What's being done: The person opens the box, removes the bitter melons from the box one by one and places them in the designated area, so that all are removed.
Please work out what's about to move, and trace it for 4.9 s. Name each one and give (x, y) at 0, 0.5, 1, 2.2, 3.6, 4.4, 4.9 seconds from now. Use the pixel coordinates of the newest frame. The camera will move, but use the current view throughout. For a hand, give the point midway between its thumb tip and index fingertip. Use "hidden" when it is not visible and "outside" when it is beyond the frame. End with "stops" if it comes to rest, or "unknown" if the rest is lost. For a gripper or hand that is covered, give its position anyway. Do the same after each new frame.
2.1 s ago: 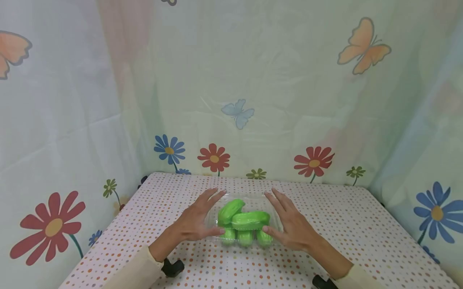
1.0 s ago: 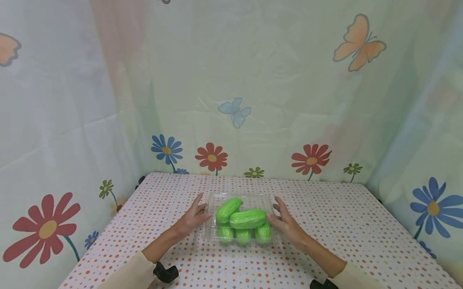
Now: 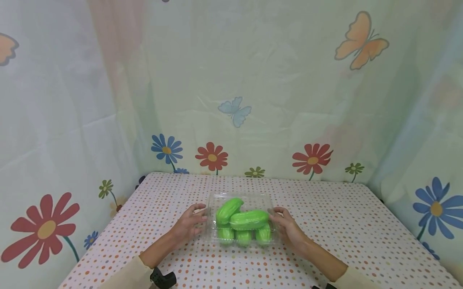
left hand: (216, 212) (219, 220) (220, 218) (220, 224) (217, 225) (211, 204) (214, 194)
right hand: (281, 211) (281, 222) (281, 222) (283, 225) (284, 232) (284, 206) (286, 189)

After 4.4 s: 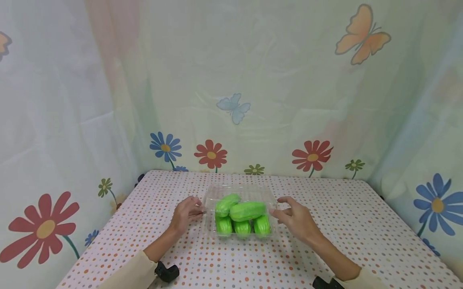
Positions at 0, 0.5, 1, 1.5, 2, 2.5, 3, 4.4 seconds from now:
left hand: (210, 202) (213, 192) (222, 190) (221, 190) (220, 191) (220, 195) (217, 194) (215, 194)
right hand: (284, 204) (285, 187) (283, 172) (281, 165) (277, 172) (274, 180) (273, 186) (273, 190)

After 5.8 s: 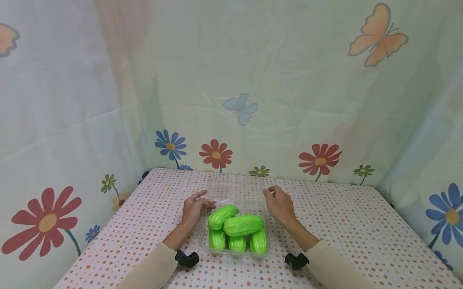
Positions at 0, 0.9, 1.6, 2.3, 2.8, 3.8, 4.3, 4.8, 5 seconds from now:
green bitter melon: (243, 226) (243, 226) (241, 226) (248, 228) (250, 221) (249, 213) (250, 211) stops
right hand: (276, 190) (265, 216) (259, 221) (256, 209) (257, 205) (259, 196) (259, 196) (256, 201) (256, 201)

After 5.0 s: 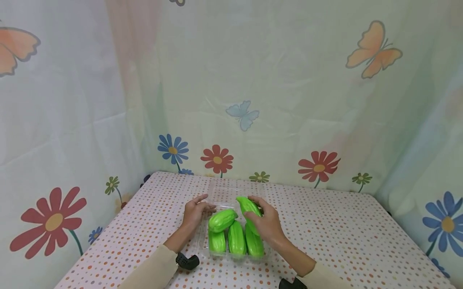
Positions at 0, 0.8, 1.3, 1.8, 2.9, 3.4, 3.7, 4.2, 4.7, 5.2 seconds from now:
green bitter melon: (251, 213) (258, 208) (267, 204) (277, 204) (278, 212) stops
right hand: (256, 204) (264, 199) (275, 196) (285, 196) (288, 202) (287, 200) (284, 197) (261, 201) (248, 205) (237, 207)

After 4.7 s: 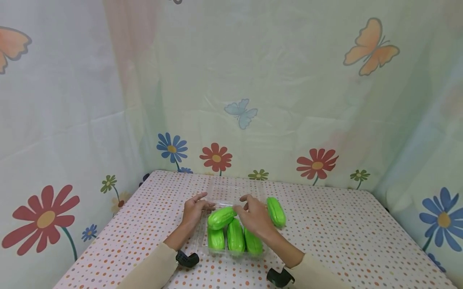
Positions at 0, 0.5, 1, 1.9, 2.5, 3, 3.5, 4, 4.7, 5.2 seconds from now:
green bitter melon: (221, 218) (221, 218) (220, 218) (220, 222) (222, 221) (222, 220) (221, 218) (222, 211) (229, 205) (242, 198)
right hand: (247, 203) (237, 204) (232, 207) (230, 212) (223, 211) (227, 212) (228, 209) (231, 202) (234, 199) (248, 193)

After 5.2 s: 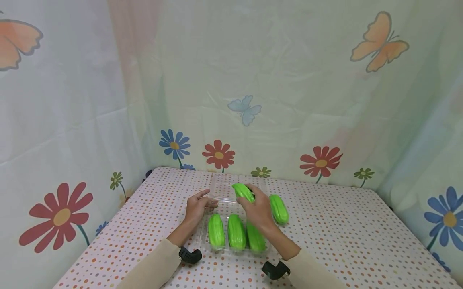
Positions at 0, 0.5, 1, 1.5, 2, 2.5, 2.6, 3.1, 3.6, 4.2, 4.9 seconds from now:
green bitter melon: (245, 195) (259, 190) (271, 187) (282, 189) (289, 196) (291, 201) (290, 202) (289, 207) (289, 210) (288, 205) (288, 205)
right hand: (251, 190) (265, 184) (280, 181) (292, 181) (300, 187) (302, 193) (303, 194) (302, 198) (303, 199) (306, 194) (292, 188)

